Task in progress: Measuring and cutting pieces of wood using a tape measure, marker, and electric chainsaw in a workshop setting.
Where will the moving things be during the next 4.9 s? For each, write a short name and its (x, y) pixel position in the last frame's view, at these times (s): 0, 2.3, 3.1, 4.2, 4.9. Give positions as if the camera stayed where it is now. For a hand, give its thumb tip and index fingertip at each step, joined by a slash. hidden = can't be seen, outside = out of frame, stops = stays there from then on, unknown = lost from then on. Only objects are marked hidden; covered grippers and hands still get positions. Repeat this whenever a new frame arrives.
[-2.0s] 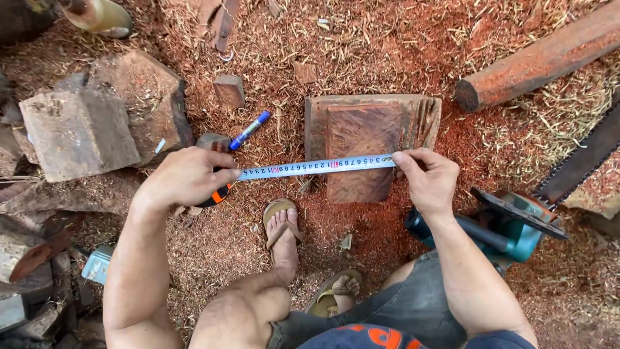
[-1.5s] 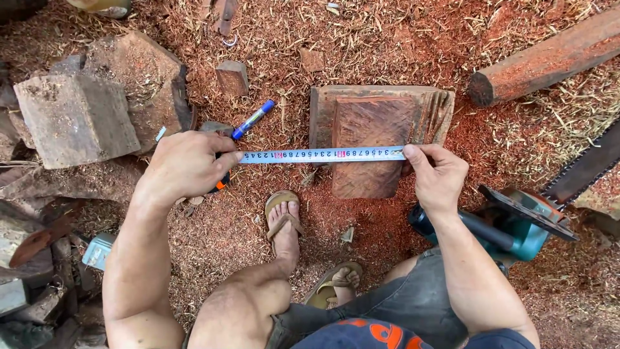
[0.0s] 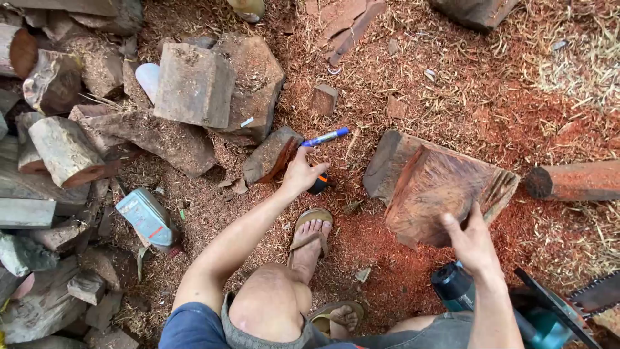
angular red wood chunk with a grey patch: hidden outside (345, 250) (419, 243) (410, 256)
left hand: (329, 166)/(311, 146) outside (293, 337)/(277, 322) (402, 286)/(386, 199) (389, 304)/(393, 213)
right hand: (446, 211)/(477, 198) (489, 186)/(516, 175) (428, 220)/(392, 207) (441, 305)/(468, 221) (431, 317)/(439, 237)

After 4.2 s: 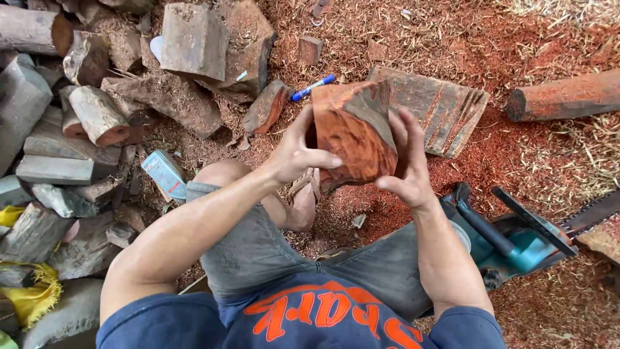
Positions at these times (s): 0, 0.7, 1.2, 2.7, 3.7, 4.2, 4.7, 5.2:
angular red wood chunk with a grey patch: (354, 131) (350, 146) (371, 170) (416, 162) (355, 145) (290, 138) (248, 215) hidden
left hand: (336, 162)/(330, 101) (325, 178)/(332, 107) (347, 199)/(362, 152) (357, 208)/(376, 132) (323, 172)/(337, 116) (266, 164)/(287, 128) (239, 222)/(244, 201) outside
right hand: (371, 179)/(398, 111) (375, 204)/(380, 134) (365, 193)/(381, 135) (416, 156)/(390, 132) (343, 187)/(345, 175) (357, 186)/(360, 166) (371, 180)/(375, 159) (376, 174)/(378, 153)

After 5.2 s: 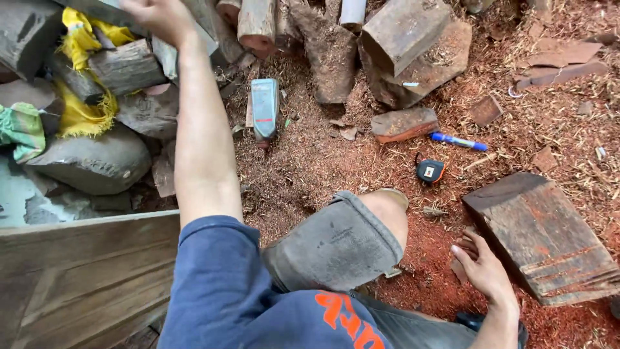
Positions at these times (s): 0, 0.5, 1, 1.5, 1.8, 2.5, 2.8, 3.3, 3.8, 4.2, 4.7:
orange and black tape measure: (430, 171) (430, 171) (430, 171) (430, 171) (430, 171) (430, 171) (430, 171) (430, 171) (428, 165) (426, 178) (410, 214)
elongated red wood piece with grey bark side: (404, 124) (404, 124) (419, 119) (448, 187) (461, 203) (460, 184) (461, 189) (508, 243) (564, 249) (551, 253) (547, 253)
left hand: outside (400, 149)/(403, 113) (394, 141)/(417, 101) (425, 199)/(447, 195) (456, 199)/(455, 193) (451, 192)/(443, 179) (447, 215)/(454, 173) (453, 180)/(463, 155) (420, 177)/(442, 156) (419, 189)/(444, 161) (401, 216)/(454, 194)
right hand: (453, 248)/(465, 231) (449, 252)/(461, 238) (450, 253)/(462, 237) (471, 226)/(453, 208) (470, 232)/(454, 217) (488, 226)/(459, 208) (440, 226)/(459, 213) (483, 256)/(513, 236) (547, 252)/(573, 260) (491, 242)/(498, 240) (416, 216)/(416, 215)

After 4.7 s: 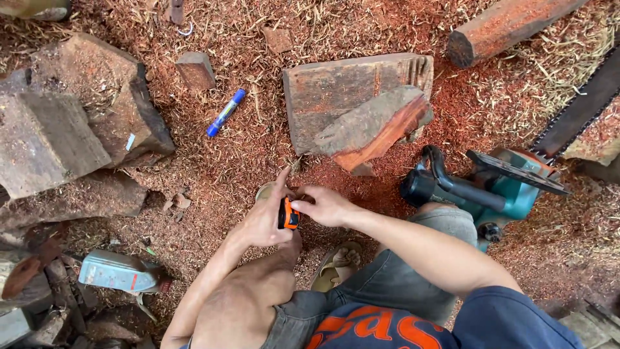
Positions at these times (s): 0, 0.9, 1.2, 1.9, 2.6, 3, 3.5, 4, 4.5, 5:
orange and black tape measure: (288, 214) (242, 238) (237, 228) (231, 226) (257, 159) (264, 152) (245, 152) (246, 177) (236, 168) (228, 161)
elongated red wood piece with grey bark side: (374, 127) (374, 127) (369, 133) (371, 118) (365, 126) (362, 120) (365, 125) (339, 149) (370, 175) (380, 117)
left hand: (284, 230)/(284, 166) (253, 224)/(253, 229) (246, 209)/(243, 210) (245, 208)/(235, 212) (286, 152)/(273, 152) (297, 139)/(270, 151) (271, 146)/(261, 120) (238, 167)/(238, 134) (265, 152)/(245, 134) (382, 118)/(349, 54)
right hand: (294, 207)/(297, 195) (351, 201)/(352, 174) (398, 145)/(394, 83) (375, 160)/(403, 112) (383, 171)/(394, 115) (383, 168)/(393, 114) (376, 172)/(393, 106) (346, 195)/(353, 148) (345, 194)/(350, 141) (446, 105)/(468, 74)

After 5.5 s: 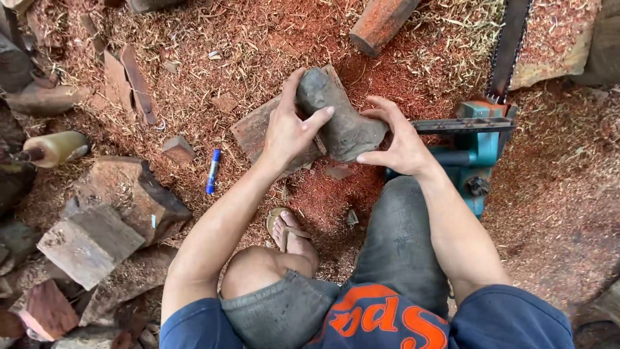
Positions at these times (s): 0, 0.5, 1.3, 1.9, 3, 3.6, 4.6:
elongated red wood piece with grey bark side: (337, 116) (366, 89) stops
teal electric chainsaw: (480, 145) (480, 145) (468, 175) (449, 247) (418, 223) (413, 221) (400, 223)
left hand: (333, 112)/(302, 67) (374, 148)/(361, 132) (494, 171)/(459, 183) (482, 239)/(433, 236) (440, 199)/(394, 215) (436, 196)/(396, 222) (421, 201)/(381, 227)
right hand: (359, 162)/(370, 96) (402, 207)/(431, 184) (437, 326)/(467, 325) (476, 327)/(489, 301) (451, 290)/(453, 269) (452, 286)/(454, 262) (440, 281)/(442, 262)

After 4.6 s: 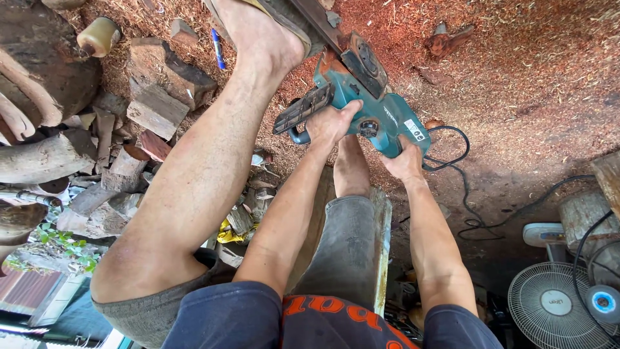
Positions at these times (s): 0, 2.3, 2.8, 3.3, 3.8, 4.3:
elongated red wood piece with grey bark side: (305, 24) (283, 21) (224, 38) (240, 61) (245, 85) (238, 93)
teal electric chainsaw: (368, 107) (334, 34) stops
left hand: (361, 104)/(338, 118) (284, 30)/(270, 23) (194, 46)/(221, 17) (216, 68)/(241, 50) (238, 102)/(248, 85) (192, 93)/(206, 70)

